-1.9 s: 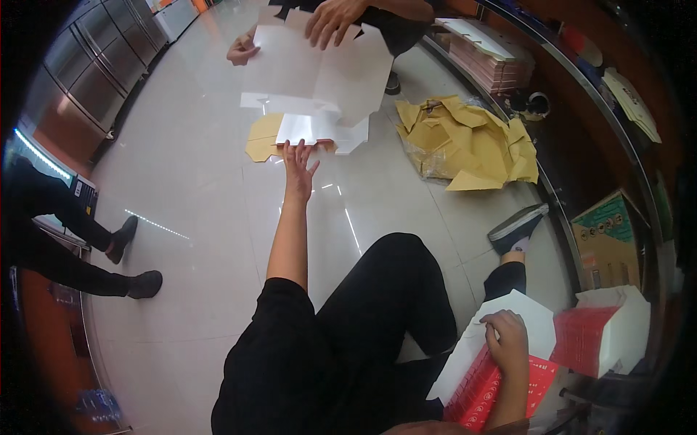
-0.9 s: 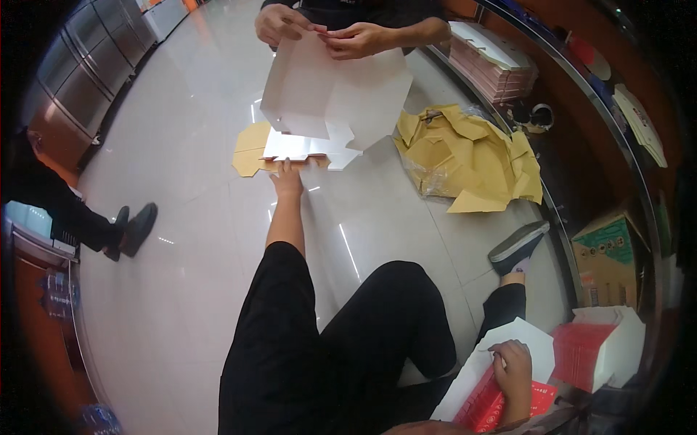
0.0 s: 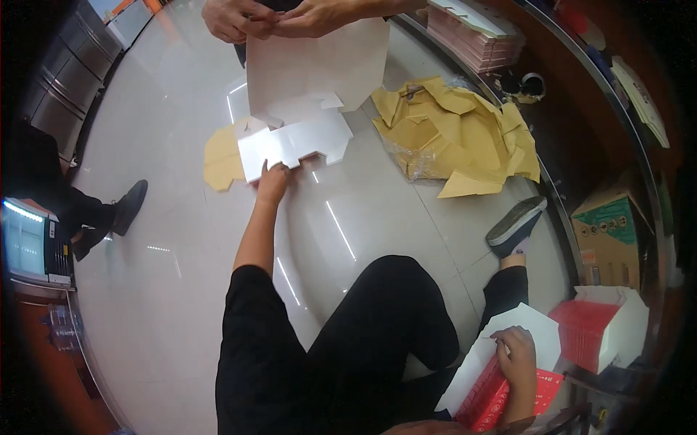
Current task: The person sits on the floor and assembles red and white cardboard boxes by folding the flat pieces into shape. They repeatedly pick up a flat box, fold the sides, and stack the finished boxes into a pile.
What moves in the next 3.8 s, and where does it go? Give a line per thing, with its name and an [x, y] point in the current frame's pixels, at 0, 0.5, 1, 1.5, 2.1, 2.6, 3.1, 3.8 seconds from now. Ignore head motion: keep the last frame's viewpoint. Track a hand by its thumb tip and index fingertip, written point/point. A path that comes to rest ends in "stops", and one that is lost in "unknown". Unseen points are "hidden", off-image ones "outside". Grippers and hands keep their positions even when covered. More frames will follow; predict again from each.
red and white cardboard box: [294, 142] [300, 171] [313, 204] [522, 400] [537, 365] [563, 317] [574, 375] [577, 335]
pile of flat box blanks: [286, 150] [287, 178] [295, 194] stops
left hand: [283, 177]/[287, 173] [301, 208]/[298, 201] [276, 197]/[279, 195] [394, 263]/[393, 247] [510, 353]/[532, 339] [479, 381]/[494, 377] [512, 293]/[515, 289] [530, 344]/[531, 321]
right hand: [501, 343]/[498, 339] [498, 343]/[495, 342] [504, 356]/[502, 353] [496, 361]/[497, 352] [538, 350]/[564, 321] [555, 350]/[565, 350] [489, 374]/[496, 374] [540, 348]/[550, 340]

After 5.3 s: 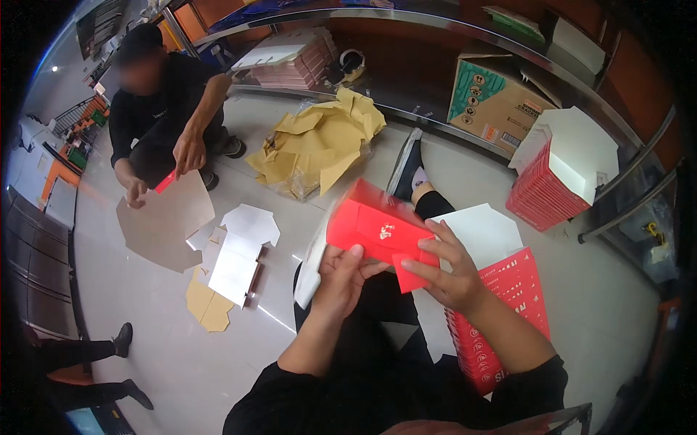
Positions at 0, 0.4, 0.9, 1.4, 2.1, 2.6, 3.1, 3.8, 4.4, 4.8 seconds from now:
red and white cardboard box: [372, 232] [382, 241] [381, 237] [398, 233] [386, 262] [392, 267] [342, 213] [378, 231] [390, 230] [391, 221]
left hand: [356, 246]/[362, 223] [386, 254]/[391, 235] [394, 255]/[399, 230] [366, 302]/[378, 280] [383, 279]/[383, 271] [390, 275]/[390, 245] [331, 235]/[330, 218] [350, 246]/[364, 222] [359, 245]/[372, 226] [374, 255]/[386, 233]
right hand: [420, 276]/[407, 264] [420, 268]/[412, 247] [415, 271]/[414, 242] [474, 202]/[459, 202] [403, 267]/[406, 247] [403, 278]/[394, 259] [404, 292]/[389, 284] [412, 278]/[404, 264] [421, 277]/[417, 261] [421, 265]/[422, 247]

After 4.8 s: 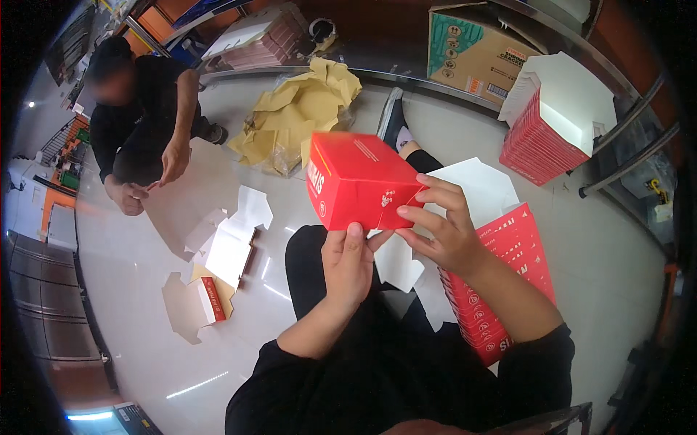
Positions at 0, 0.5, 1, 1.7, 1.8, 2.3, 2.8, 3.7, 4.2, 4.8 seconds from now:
red and white cardboard box: [365, 185] [418, 132] [447, 241] [423, 272] [424, 273] [423, 274] [435, 280] [448, 261] [446, 248] [439, 232]
stack of nested red boxes: [492, 272] [492, 272] [497, 282] [482, 291] [483, 289] [478, 291] [478, 288] [480, 266] [473, 247] [475, 270]
left hand: [350, 223]/[361, 199] [423, 210]/[432, 201] [437, 310]/[449, 294] [421, 232]/[417, 200] [438, 239]/[441, 212] [449, 256]/[456, 236] [464, 253]/[469, 230] [451, 233]/[452, 223] [452, 231]/[448, 225] [448, 218]/[455, 204]
right hand: [405, 229]/[401, 211] [492, 174]/[490, 156] [500, 230]/[502, 208] [465, 251]/[462, 226] [466, 251]/[463, 226] [472, 249]/[469, 230] [481, 237]/[487, 228] [476, 214]/[478, 223] [460, 197]/[456, 213] [493, 179]/[481, 191]

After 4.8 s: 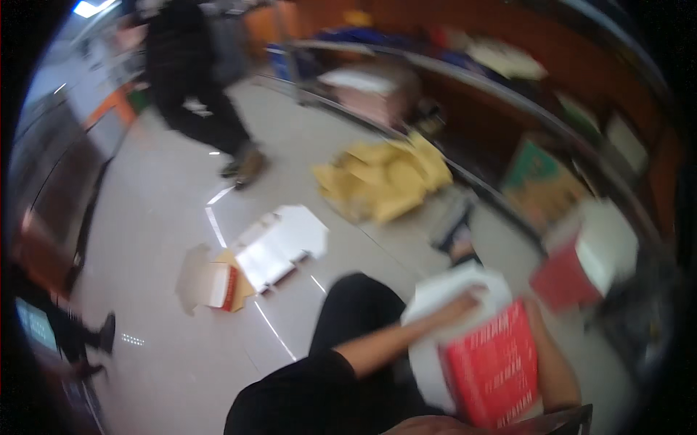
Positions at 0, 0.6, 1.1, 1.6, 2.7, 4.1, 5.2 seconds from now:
red and white cardboard box: [468, 321] [505, 292] [500, 290] [484, 311] [470, 318] hidden hidden
red and white cardboard box: [280, 246] [280, 246] [280, 246] [280, 246] [277, 234] [434, 260] [493, 271]
stack of nested red boxes: [488, 359] [484, 356] [487, 359] [507, 357] [501, 360] stops
left hand: [481, 311]/[490, 302] [470, 281]/[474, 292] [470, 292]/[472, 303] [465, 323]/[467, 309] [278, 239]/[279, 239] [433, 283]/[430, 257] [471, 325]/[484, 283]
right hand: [526, 291]/[514, 298] [541, 299]/[530, 299] [541, 297]/[531, 301] [520, 274]/[519, 274] [497, 288]/[495, 289] [474, 322]/[471, 316] [532, 282]/[528, 263]

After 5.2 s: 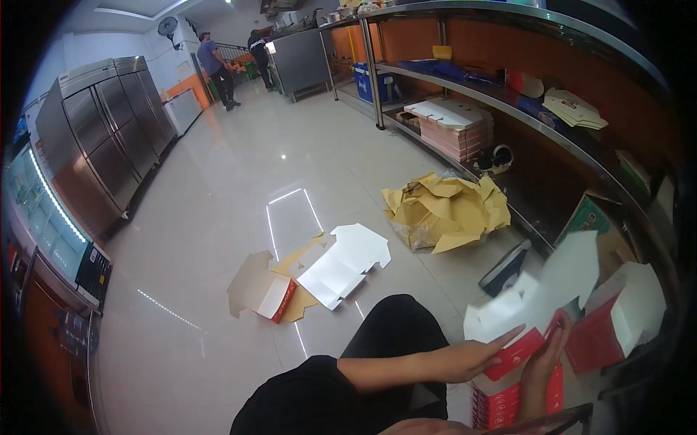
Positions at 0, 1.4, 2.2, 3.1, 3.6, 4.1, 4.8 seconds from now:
red and white cardboard box: [528, 315] [524, 314] [517, 316] [478, 287] [481, 297] [484, 302] [495, 328]
left hand: [497, 359]/[518, 323] [492, 355]/[515, 337] [490, 355]/[508, 343] [456, 295]/[459, 280] [482, 310]/[489, 296] [475, 292]/[482, 282] [488, 314]/[492, 283]
right hand: [561, 331]/[561, 313] [530, 345]/[541, 335] [522, 342]/[527, 331] [528, 332]/[544, 305] [476, 350]/[505, 315] [482, 347]/[496, 327] [535, 343]/[546, 323]

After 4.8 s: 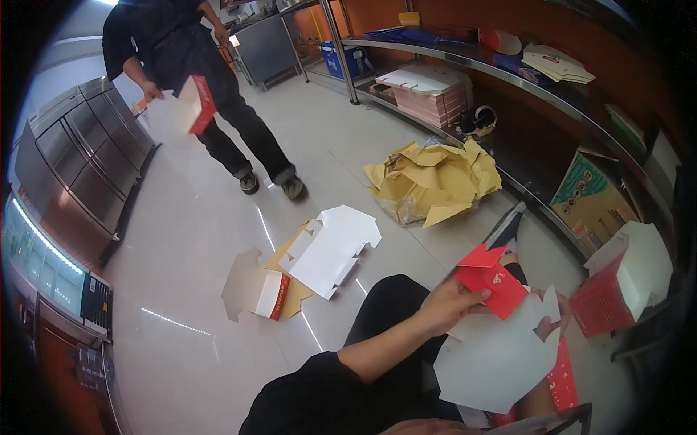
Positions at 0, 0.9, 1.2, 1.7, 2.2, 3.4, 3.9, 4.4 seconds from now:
red and white cardboard box: [495, 310] [476, 295] [485, 287] [488, 287] [477, 281] [499, 282] [511, 319] [502, 336]
stack of nested red boxes: [550, 386] [550, 386] [550, 386] [550, 386] [550, 386] [550, 386] [529, 387] [528, 369]
left hand: [487, 292]/[488, 257] [470, 288]/[470, 258] [479, 295]/[487, 281] [492, 309]/[498, 286] [455, 312]/[468, 300] [477, 313]/[489, 296] [482, 360]/[499, 353] [475, 372]/[487, 369]
right hand: [541, 320]/[551, 296] [478, 341]/[488, 319] [490, 328]/[503, 305] [498, 319]/[515, 294] [513, 313]/[522, 280] [542, 311]/[550, 282] [557, 336]/[556, 319] [547, 330]/[552, 328]

